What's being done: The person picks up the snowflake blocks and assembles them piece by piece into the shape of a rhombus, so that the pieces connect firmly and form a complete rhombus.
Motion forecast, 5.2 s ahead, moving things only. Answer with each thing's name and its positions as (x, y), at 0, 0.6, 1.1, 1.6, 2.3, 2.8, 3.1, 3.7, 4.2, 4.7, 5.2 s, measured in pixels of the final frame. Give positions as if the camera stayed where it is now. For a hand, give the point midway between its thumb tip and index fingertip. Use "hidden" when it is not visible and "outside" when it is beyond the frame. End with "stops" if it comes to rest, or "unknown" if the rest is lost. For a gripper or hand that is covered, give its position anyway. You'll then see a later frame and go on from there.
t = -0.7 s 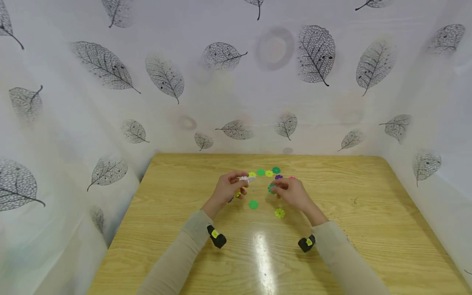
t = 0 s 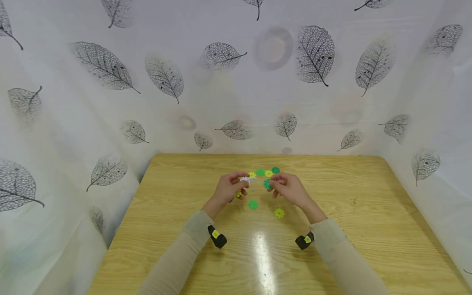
teal snowflake block: (268, 184) (264, 183) (262, 181) (260, 181) (259, 181) (259, 180) (258, 180) (253, 179) stops
right hand: (269, 183) (265, 180) (263, 179) (261, 180) (260, 177) (260, 176) (258, 177) (269, 179) (285, 184) (290, 192) (291, 196)

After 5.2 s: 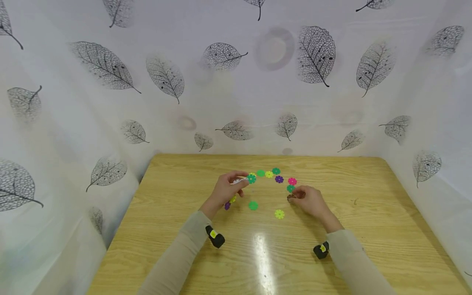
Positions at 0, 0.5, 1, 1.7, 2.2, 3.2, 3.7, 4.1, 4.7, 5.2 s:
brown snowflake block: (291, 197) (290, 198) (288, 199) (278, 189) (270, 184) (262, 181) (261, 181) stops
right hand: (291, 197) (291, 198) (290, 198) (281, 189) (272, 184) (264, 180) (261, 180) stops

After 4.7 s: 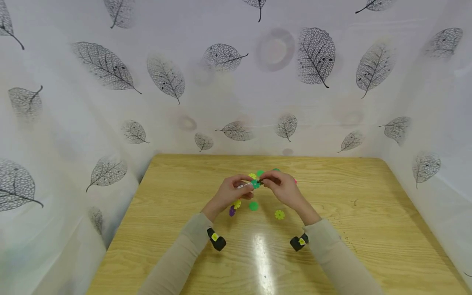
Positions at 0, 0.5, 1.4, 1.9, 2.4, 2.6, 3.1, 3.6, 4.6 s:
yellow snowflake block: (280, 214) (280, 214) (280, 214) (280, 214) (279, 214) (279, 214) (279, 211) (279, 212) (273, 192)
right hand: (262, 180) (260, 182) (275, 199) (279, 207) (278, 213) (279, 215) (279, 213) (278, 214) (274, 190)

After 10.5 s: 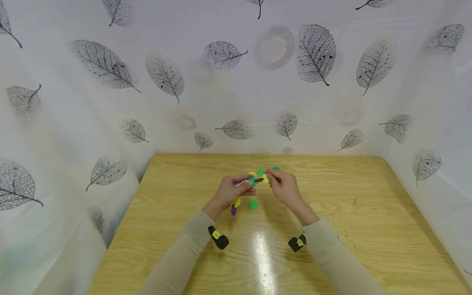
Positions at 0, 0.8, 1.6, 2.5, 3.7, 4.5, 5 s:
chain of white, pink, yellow and purple snowflake blocks: (238, 197) (238, 199) (236, 199) (240, 199) (239, 209) (240, 216) (242, 213)
teal snowflake block: (253, 182) (251, 182) (251, 184) (253, 183) (250, 191) (246, 195) (242, 191)
brown snowflake block: (260, 180) (258, 180) (258, 182) (259, 181) (254, 185) (250, 188) (244, 182)
yellow snowflake block: (265, 179) (264, 181) (264, 180) (266, 181) (259, 180) (255, 182) (247, 176)
right hand: (265, 175) (262, 175) (265, 175) (267, 176) (260, 176) (257, 177) (258, 188)

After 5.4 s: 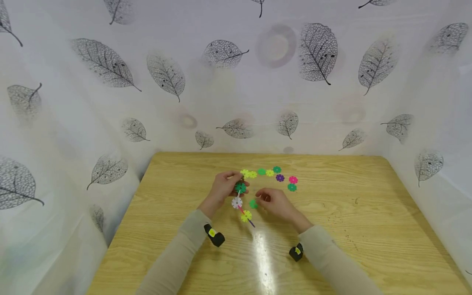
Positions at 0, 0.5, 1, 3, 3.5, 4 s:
light green snowflake block: (254, 204) (254, 204) (255, 203) (254, 180) stops
right hand: (255, 200) (253, 204) (254, 205) (255, 185) (251, 187) (254, 192)

